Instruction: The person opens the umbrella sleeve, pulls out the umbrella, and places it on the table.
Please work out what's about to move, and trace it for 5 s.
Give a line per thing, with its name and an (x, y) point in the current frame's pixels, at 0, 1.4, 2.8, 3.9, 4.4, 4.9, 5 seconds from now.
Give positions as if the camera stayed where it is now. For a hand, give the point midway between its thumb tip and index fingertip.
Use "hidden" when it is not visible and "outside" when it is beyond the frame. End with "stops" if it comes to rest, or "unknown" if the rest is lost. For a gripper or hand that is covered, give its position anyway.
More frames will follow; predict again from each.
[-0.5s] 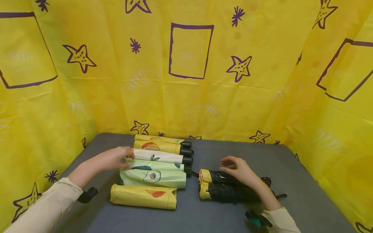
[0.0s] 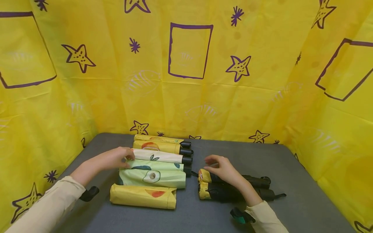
black folded umbrella with yellow tip: (187, 170) (187, 169) (188, 169) (189, 167) (190, 167) (193, 165) (193, 165)
right hand: (202, 166) (183, 171) (182, 171) (188, 167) (189, 167) (194, 165) (194, 165)

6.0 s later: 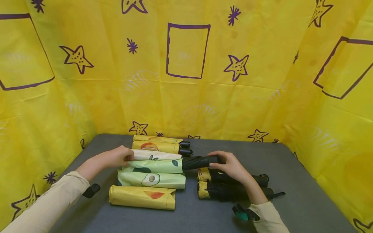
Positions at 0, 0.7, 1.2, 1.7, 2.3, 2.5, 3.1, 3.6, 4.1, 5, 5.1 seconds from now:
black folded umbrella with yellow tip: (197, 162) (201, 162) (205, 160) (211, 158) (218, 156) (219, 156) (226, 153) (230, 152) (231, 155) (233, 161) (233, 162)
right hand: (207, 162) (214, 159) (221, 156) (227, 151) (239, 147) (242, 146) (252, 143) (255, 143) (255, 146) (256, 155) (255, 156)

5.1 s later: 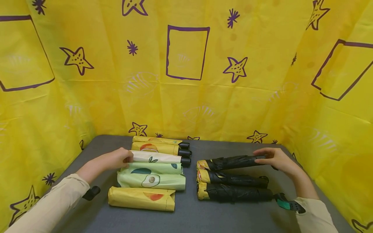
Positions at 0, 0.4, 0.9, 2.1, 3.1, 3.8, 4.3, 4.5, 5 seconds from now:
left hand: (127, 167) (127, 167) (127, 167) (127, 168) (130, 155) stops
right hand: (254, 157) (253, 163) (252, 171) (248, 169) (214, 155) (195, 158) (184, 158) (182, 159) (180, 160)

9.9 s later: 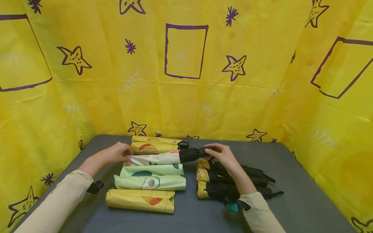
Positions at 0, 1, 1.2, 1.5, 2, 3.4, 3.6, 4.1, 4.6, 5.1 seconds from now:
black folded umbrella with green tip: (193, 154) (199, 152) (201, 152) (206, 151) (213, 150) (226, 150) (227, 150) (228, 152) (229, 153) (229, 155)
right hand: (203, 149) (216, 144) (219, 143) (224, 141) (234, 140) (254, 140) (254, 140) (256, 144) (255, 147) (255, 154)

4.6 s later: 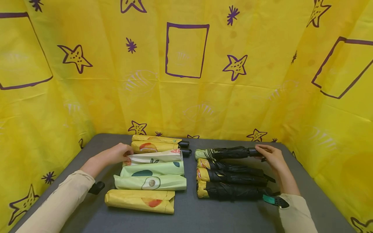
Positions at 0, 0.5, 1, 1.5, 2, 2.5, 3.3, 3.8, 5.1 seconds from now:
left hand: (128, 162) (128, 161) (128, 162) (128, 161) (128, 162) (128, 162) (129, 162) (132, 157) (134, 146)
right hand: (256, 147) (255, 154) (255, 159) (255, 164) (256, 164) (253, 157) (234, 146) (218, 145) (187, 147)

